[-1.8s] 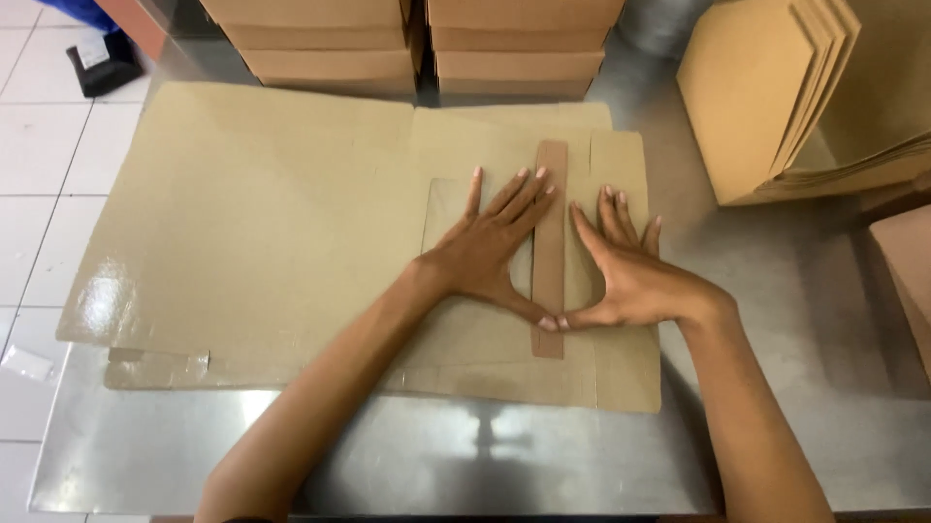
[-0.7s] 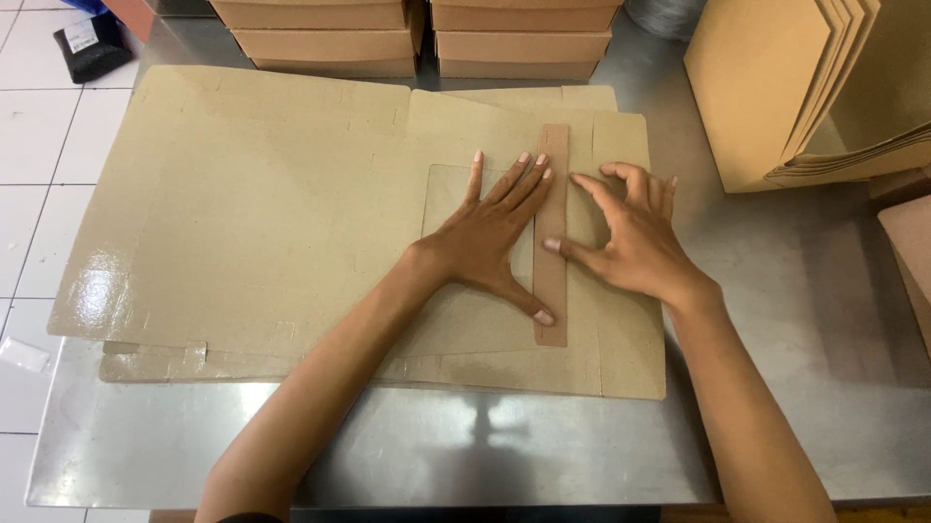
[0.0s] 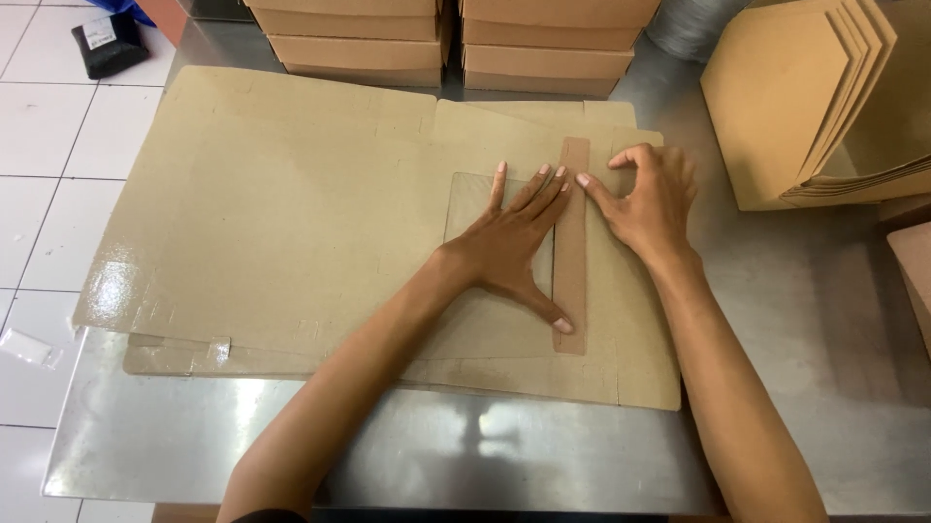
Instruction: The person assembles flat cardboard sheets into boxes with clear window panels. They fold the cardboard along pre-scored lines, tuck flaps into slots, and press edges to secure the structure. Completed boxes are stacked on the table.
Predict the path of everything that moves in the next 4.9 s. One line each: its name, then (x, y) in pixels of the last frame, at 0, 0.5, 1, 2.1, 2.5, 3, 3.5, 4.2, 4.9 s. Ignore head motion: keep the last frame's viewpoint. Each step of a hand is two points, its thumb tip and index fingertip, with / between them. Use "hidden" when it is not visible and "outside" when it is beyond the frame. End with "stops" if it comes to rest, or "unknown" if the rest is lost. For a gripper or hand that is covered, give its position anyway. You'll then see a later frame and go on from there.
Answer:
flat cardboard box blank with clear window: (352, 222) (353, 220) (355, 216) (357, 216) (357, 218) (356, 217) (360, 218) (381, 215) (413, 193)
left hand: (576, 340)/(573, 190) (575, 342)/(573, 193) (575, 342)/(574, 190) (576, 345)/(580, 193) (578, 343)/(578, 194) (575, 343)/(578, 195) (594, 251)/(560, 150) (562, 141)/(564, 81) (413, 276)/(409, 269)
right hand: (582, 175)/(621, 160) (572, 236)/(633, 153) (570, 293)/(623, 171) (591, 187)/(651, 178) (589, 186)/(651, 170) (582, 227)/(642, 172) (591, 268)/(549, 214) (608, 241)/(611, 227) (698, 174)/(717, 167)

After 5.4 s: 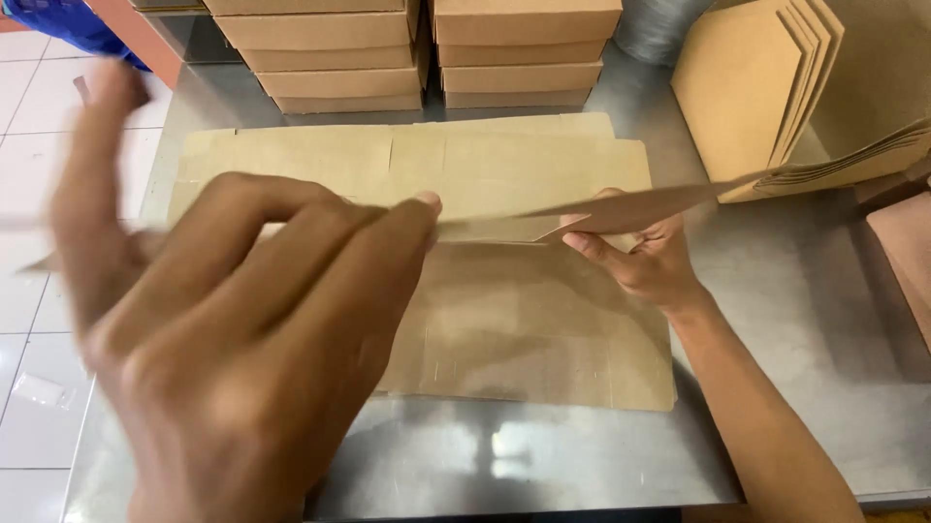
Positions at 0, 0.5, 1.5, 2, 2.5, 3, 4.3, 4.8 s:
flat cardboard box blank with clear window: (415, 232) (404, 276) (398, 234) (384, 243) stops
right hand: (570, 237)/(567, 228) (609, 214)/(607, 220) (619, 202)/(609, 212) (627, 224)/(630, 227) (608, 216)/(626, 218) (647, 184)/(647, 171) (585, 184)/(634, 145) (613, 190)/(608, 169)

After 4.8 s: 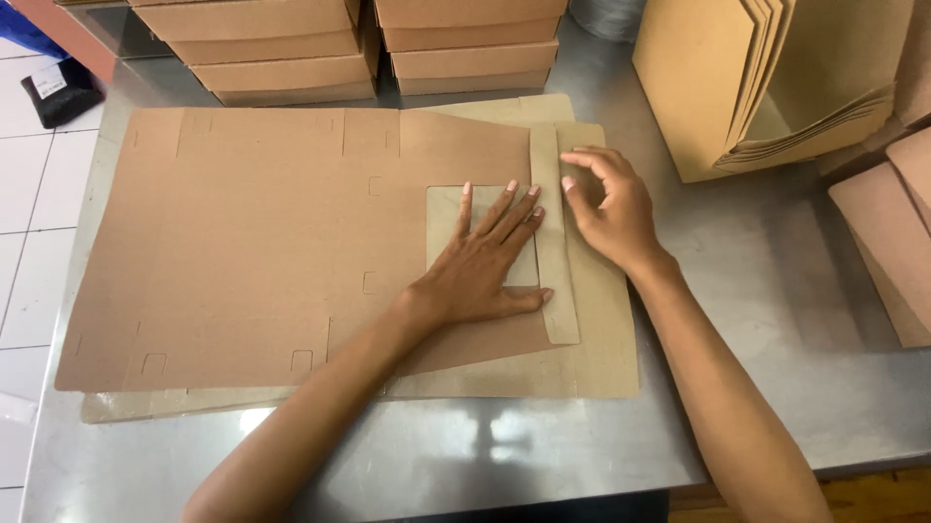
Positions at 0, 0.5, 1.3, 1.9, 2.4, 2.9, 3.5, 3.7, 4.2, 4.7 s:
left hand: (550, 299)/(542, 214) (553, 295)/(542, 214) (560, 295)/(540, 216) (559, 296)/(540, 215) (559, 299)/(543, 216) (558, 300)/(540, 215) (559, 298)/(539, 215) (560, 298)/(539, 215) (557, 288)/(541, 215) (539, 253)/(543, 215)
right hand: (568, 175)/(563, 153) (551, 167)/(581, 141) (549, 212)/(587, 142) (557, 302)/(585, 169) (554, 195)/(579, 162) (550, 169)/(589, 156) (555, 198)/(581, 157) (557, 204)/(579, 156) (561, 255)/(581, 163) (561, 290)/(579, 171)

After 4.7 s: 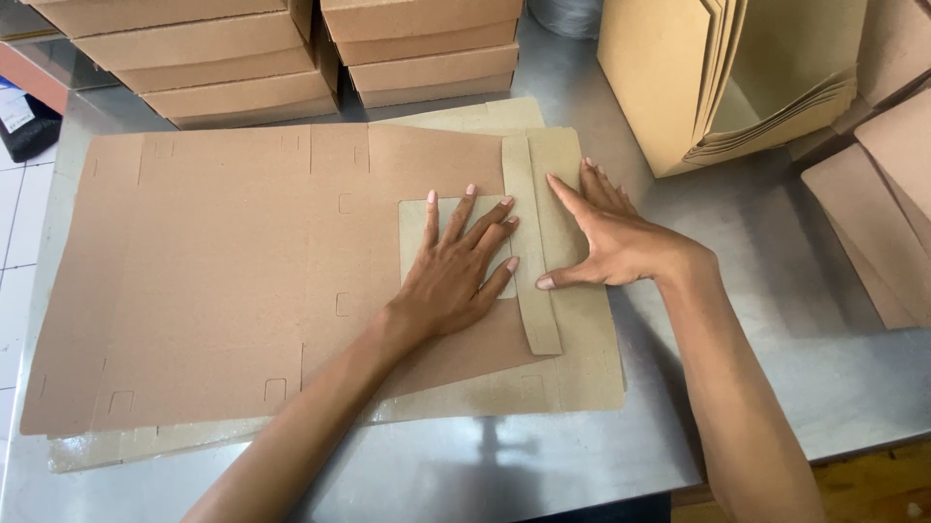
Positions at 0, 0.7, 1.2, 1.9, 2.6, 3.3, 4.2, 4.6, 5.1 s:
flat cardboard box blank with clear window: (305, 270) (306, 271) (306, 272) (297, 272) (258, 298) (315, 267) (323, 206) (246, 239) (213, 244)
left hand: (515, 263)/(518, 223) (516, 263)/(520, 222) (518, 260)/(499, 185) (493, 235)/(470, 178) (496, 439)/(514, 261) (443, 385)/(441, 296) (264, 239)/(241, 229) outside (120, 114)/outside
right hand: (541, 298)/(552, 175) (548, 321)/(550, 180) (558, 248)/(514, 225) (545, 222)/(551, 213) (503, 240)/(499, 228) (573, 227)/(560, 191) (605, 138)/(638, 192) (585, 225)/(588, 172) (513, 218)/(509, 244)

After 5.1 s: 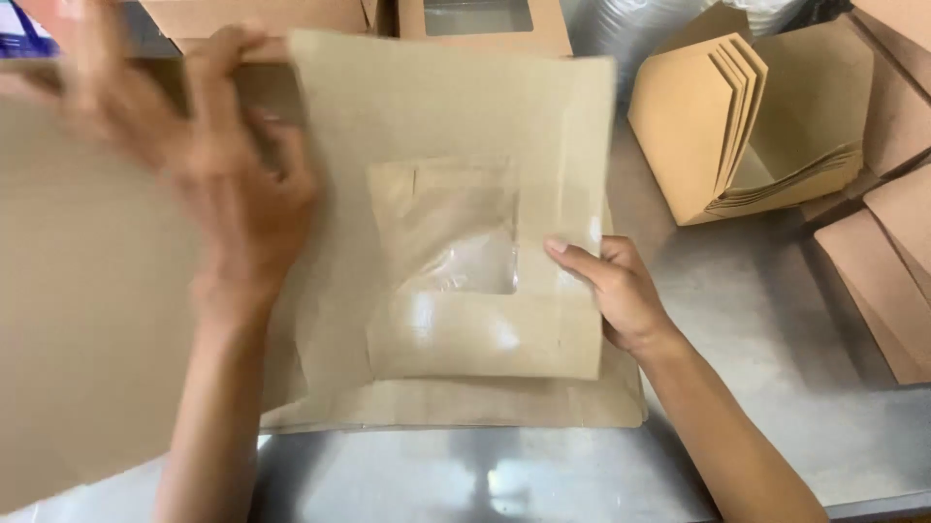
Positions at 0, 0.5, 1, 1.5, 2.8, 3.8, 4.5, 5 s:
flat cardboard box blank with clear window: (305, 240) (336, 274) (340, 272) (337, 271) (363, 227) (347, 253) (350, 251) (343, 253)
left hand: (258, 130)/(244, 27) (538, 313)/(542, 264) (539, 319)/(536, 256) (538, 321)/(539, 256) (563, 345)/(564, 261) (555, 360)/(568, 316) stops
right hand: (551, 244)/(545, 267) (561, 253)/(565, 272) (556, 235)/(577, 271) (529, 288)/(541, 268) (588, 323)/(569, 302) (581, 313)/(584, 284) (575, 326)/(570, 246) (563, 332)/(568, 237)

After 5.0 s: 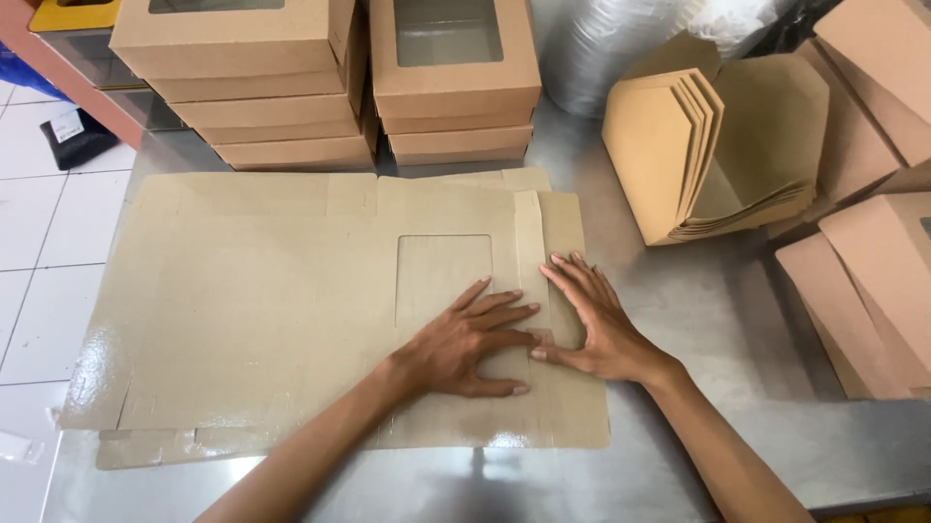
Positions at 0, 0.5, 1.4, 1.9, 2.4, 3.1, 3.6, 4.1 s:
flat cardboard box blank with clear window: (317, 291) (319, 294) (321, 297) (320, 297) (321, 295) (308, 312) (307, 324) (309, 311)
left hand: (525, 393)/(539, 343) (523, 395)/(539, 342) (526, 395)/(540, 338) (525, 396)/(539, 339) (525, 397)/(540, 339) (515, 417)/(539, 384) (515, 436)/(522, 393) (525, 319)/(519, 273)
right hand: (532, 361)/(537, 268) (546, 353)/(535, 283) (519, 359)/(528, 279) (542, 356)/(536, 288) (530, 360)/(532, 285) (565, 279)/(560, 265) (538, 271)/(530, 232) (531, 260)/(522, 233)

